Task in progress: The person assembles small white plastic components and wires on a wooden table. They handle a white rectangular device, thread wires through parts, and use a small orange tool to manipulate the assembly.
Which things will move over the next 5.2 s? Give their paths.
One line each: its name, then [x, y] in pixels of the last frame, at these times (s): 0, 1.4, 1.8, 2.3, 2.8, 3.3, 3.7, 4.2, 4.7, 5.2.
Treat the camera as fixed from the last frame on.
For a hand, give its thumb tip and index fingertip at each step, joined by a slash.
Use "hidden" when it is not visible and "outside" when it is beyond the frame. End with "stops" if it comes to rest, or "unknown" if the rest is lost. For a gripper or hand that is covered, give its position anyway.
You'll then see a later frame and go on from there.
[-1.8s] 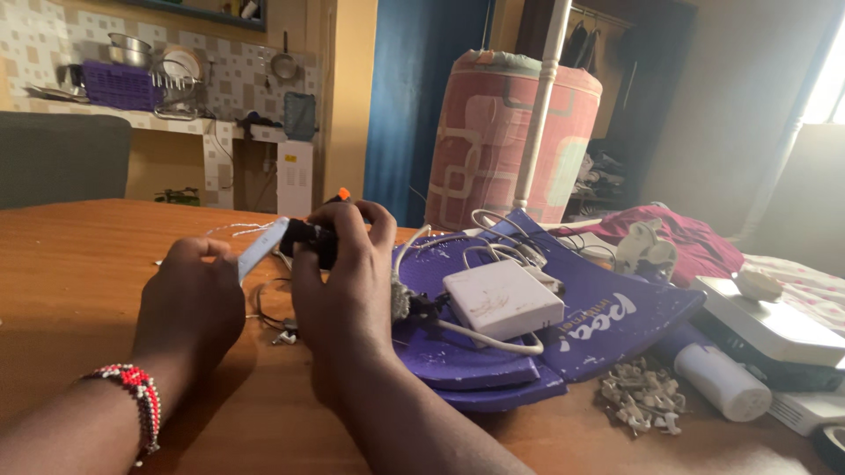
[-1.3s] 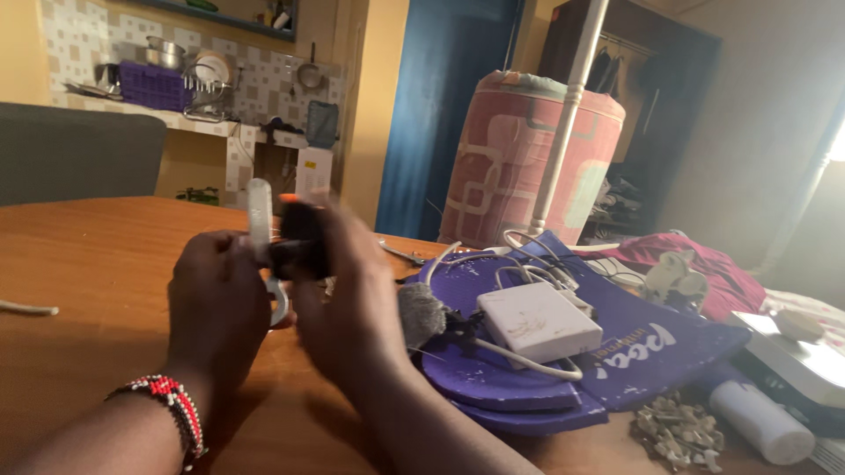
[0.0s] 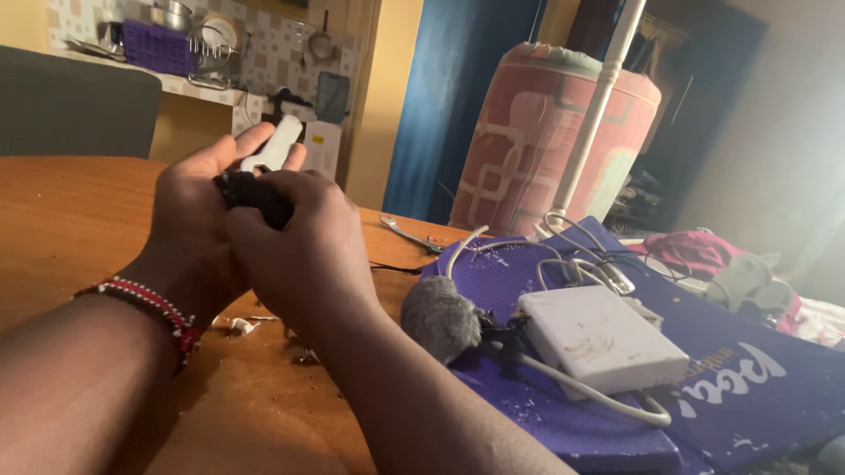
flat silver wrench with hexagonal holes: [268, 156] [325, 212] [343, 167] [316, 142] [306, 173] [297, 201] [291, 222] [223, 185] [299, 236] [286, 160]
black and orange cloth: [259, 197] [324, 165] [387, 145] [328, 184] [303, 178] [240, 211] [353, 167] [233, 224] [334, 181] [283, 200]
left hand: [246, 132]/[287, 130] [305, 155]/[334, 156] [308, 151]/[344, 163] [309, 163]/[348, 175] [288, 149]/[339, 166] [219, 139]/[281, 173] [299, 169]/[329, 158] [217, 178]/[244, 171] [293, 149]/[350, 166] [275, 174]/[304, 175]
right hand: [253, 219]/[255, 202] [343, 178]/[342, 143] [382, 163]/[406, 166] [300, 176]/[328, 145] [293, 184]/[297, 148] [199, 194]/[204, 176] [325, 157]/[353, 133] [206, 229]/[228, 203] [325, 172]/[326, 150] [274, 212]/[277, 171]

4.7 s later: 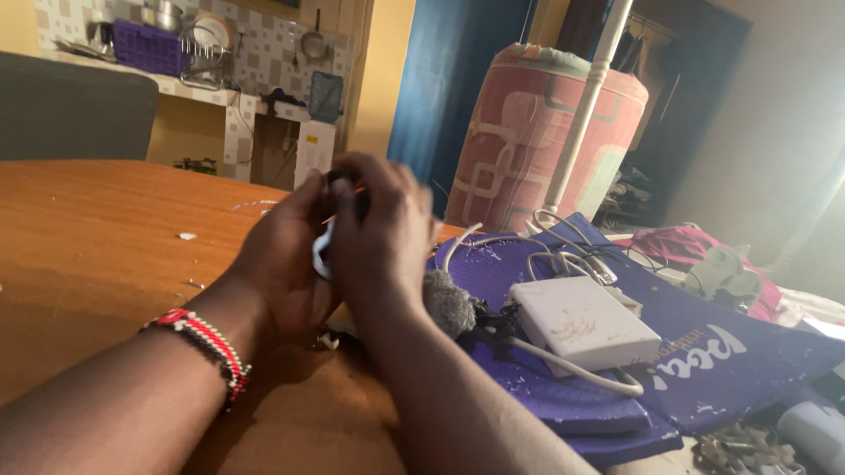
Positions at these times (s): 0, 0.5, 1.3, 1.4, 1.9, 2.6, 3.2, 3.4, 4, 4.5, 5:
flat silver wrench with hexagonal holes: [323, 245] [307, 177] [284, 199] [281, 202] [267, 216] [251, 204] [237, 193] [241, 195] [251, 198] [259, 200] [249, 216]
black and orange cloth: [354, 197] [309, 214] [388, 203] [371, 203] [323, 205] [323, 216] [264, 240] [304, 211] [350, 217] [322, 229] [331, 230]
left hand: [318, 170]/[367, 183] [297, 190]/[323, 191] [365, 193]/[408, 203] [350, 188]/[389, 195] [266, 197]/[281, 195] [308, 178]/[348, 188] [216, 166]/[261, 181] [281, 171]/[313, 176] [305, 167]/[364, 197] [238, 176]/[277, 179] [179, 183]/[245, 172]
right hand: [347, 190]/[347, 169] [302, 225]/[303, 188] [378, 197]/[390, 171] [359, 197]/[365, 179] [328, 195]/[318, 200] [322, 196]/[326, 174] [254, 228]/[237, 220] [285, 201]/[299, 185] [328, 213]/[345, 195] [300, 227]/[300, 208] [289, 234]/[305, 207]

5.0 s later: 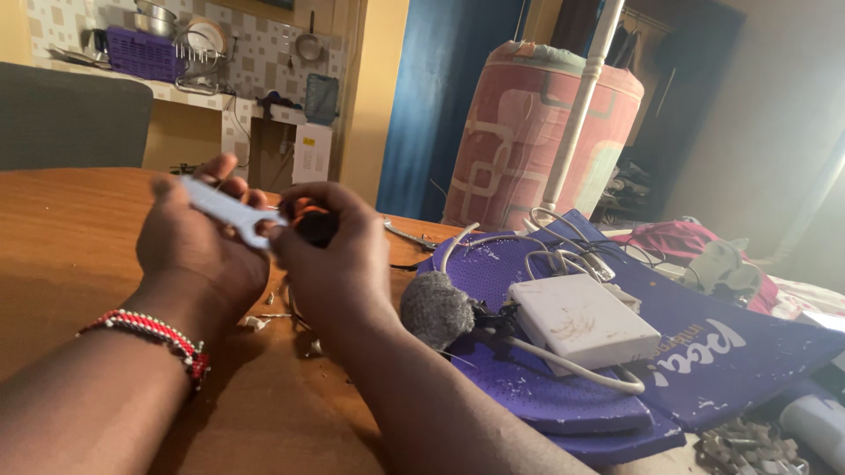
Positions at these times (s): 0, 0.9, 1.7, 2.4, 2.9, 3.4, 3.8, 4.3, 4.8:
flat silver wrench with hexagonal holes: [231, 211] [283, 187] [256, 194] [233, 266] [216, 253] [198, 245] [219, 219] [215, 212] [232, 227]
black and orange cloth: [313, 224] [371, 208] [307, 215] [279, 216] [254, 230] [235, 215] [195, 215] [210, 190] [252, 181]
left hand: [157, 178]/[225, 166] [264, 225]/[278, 232] [272, 205]/[235, 162] [212, 250]/[247, 253] [206, 238]/[244, 243] [179, 229]/[221, 230] [157, 230]/[196, 221] [169, 229]/[202, 221] [198, 258]/[229, 225]
right hand: [269, 228]/[286, 201] [359, 181]/[368, 173] [287, 213]/[291, 191] [282, 229]/[291, 200] [277, 234]/[277, 214] [288, 259]/[247, 210] [267, 279]/[197, 213] [272, 304]/[220, 196] [301, 296]/[245, 183]

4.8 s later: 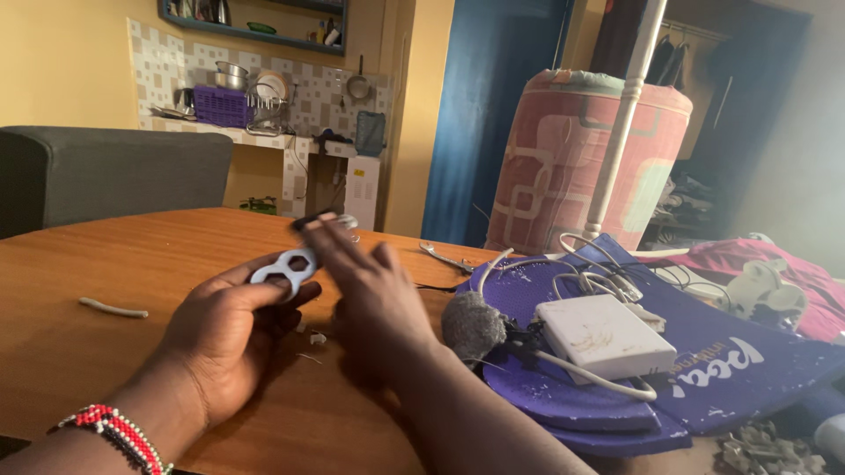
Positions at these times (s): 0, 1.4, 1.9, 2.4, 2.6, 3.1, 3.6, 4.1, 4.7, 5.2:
flat silver wrench with hexagonal holes: [302, 260] [301, 262] [291, 274] [300, 264] [305, 263] [298, 264] [276, 238] [265, 275] [274, 277] [263, 276]
black and orange cloth: [317, 224] [329, 216] [283, 242] [301, 227] [351, 201] [313, 242] [282, 244] [341, 247] [313, 248] [301, 254]
left hand: [280, 284]/[300, 258] [279, 256]/[313, 284] [274, 265]/[291, 286] [291, 265]/[309, 276] [299, 264]/[319, 269] [299, 259]/[315, 260] [301, 276]/[308, 265] [282, 260]/[301, 268] [293, 267]/[313, 265] [277, 268]/[298, 264]
right hand: [353, 313]/[312, 226] [306, 293]/[299, 220] [331, 310]/[279, 244] [348, 290]/[301, 229] [371, 265]/[346, 202] [327, 259]/[316, 212] [297, 283]/[279, 238] [342, 262]/[334, 237] [324, 273]/[320, 253] [311, 284]/[300, 256]

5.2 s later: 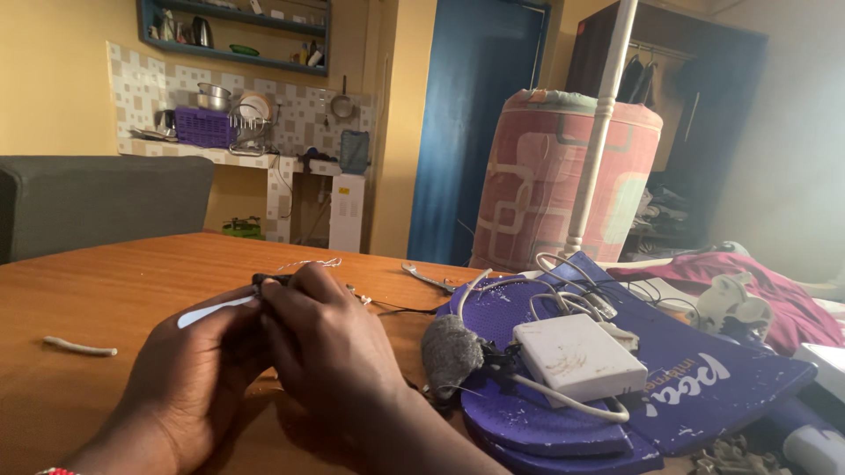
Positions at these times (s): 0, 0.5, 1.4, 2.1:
flat silver wrench with hexagonal holes: [235, 306] [268, 300] [231, 294] [274, 308]
black and orange cloth: [273, 284] [358, 263] [291, 295] [315, 279]
left hand: [250, 298]/[273, 292] [257, 294]/[279, 287] [232, 284]/[259, 280] [256, 309]/[289, 282]
right hand: [283, 314]/[272, 286] [372, 245]/[377, 243] [284, 332]/[278, 274] [311, 292]/[311, 258]

